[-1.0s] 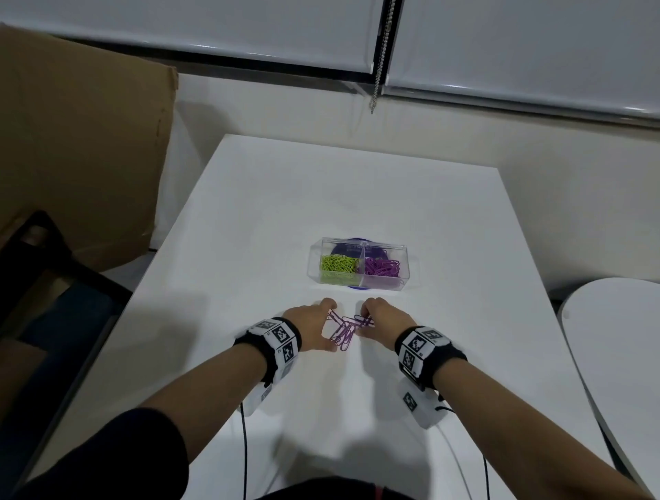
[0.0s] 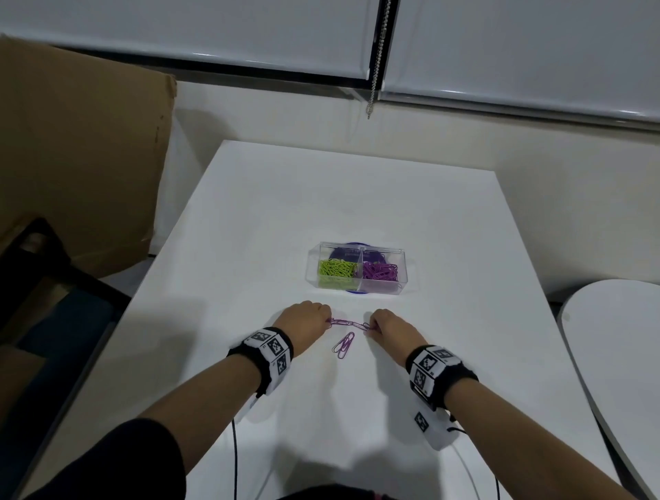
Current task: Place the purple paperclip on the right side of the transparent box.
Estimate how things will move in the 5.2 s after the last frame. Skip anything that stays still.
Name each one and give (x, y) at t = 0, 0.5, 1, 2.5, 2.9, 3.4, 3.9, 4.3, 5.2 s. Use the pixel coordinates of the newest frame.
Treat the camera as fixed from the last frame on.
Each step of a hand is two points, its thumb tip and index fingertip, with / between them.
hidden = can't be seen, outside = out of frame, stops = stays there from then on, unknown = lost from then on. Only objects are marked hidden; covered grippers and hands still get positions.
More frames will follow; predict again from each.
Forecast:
purple paperclip: (339, 323) (341, 307) (341, 307) hidden hidden hidden hidden hidden hidden
purple paperclip: (361, 326) (372, 334) (372, 334) (393, 259) hidden hidden hidden hidden hidden
small bunch of purple paperclips: (343, 345) (343, 345) (343, 345) (340, 311) (357, 294) hidden hidden hidden hidden
left hand: (329, 317)/(324, 312) (324, 297)/(314, 311) (336, 303)/(329, 320) (339, 307)/(329, 303) (355, 290)/(350, 293) (377, 249)/(377, 252) (354, 268)/(352, 272) (348, 259)/(349, 264) (339, 264)/(342, 268)
right hand: (367, 328)/(375, 329) (395, 316)/(384, 317) (377, 314)/(395, 328) (388, 266)/(391, 266) (380, 253)/(380, 240) (388, 286)/(394, 244) stops

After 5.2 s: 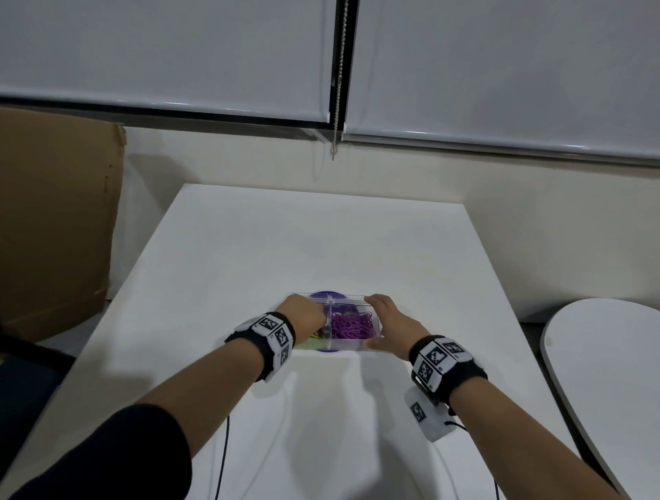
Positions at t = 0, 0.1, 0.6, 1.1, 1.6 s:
left hand: (306, 320)/(310, 323) (307, 316)/(309, 322) (347, 305)/(346, 305) (298, 291)/(288, 285) (295, 344)/(310, 296)
right hand: (362, 341)/(365, 296) (362, 342)/(365, 297) (360, 342)/(365, 296) (369, 298)/(375, 290) (382, 311)/(370, 290)

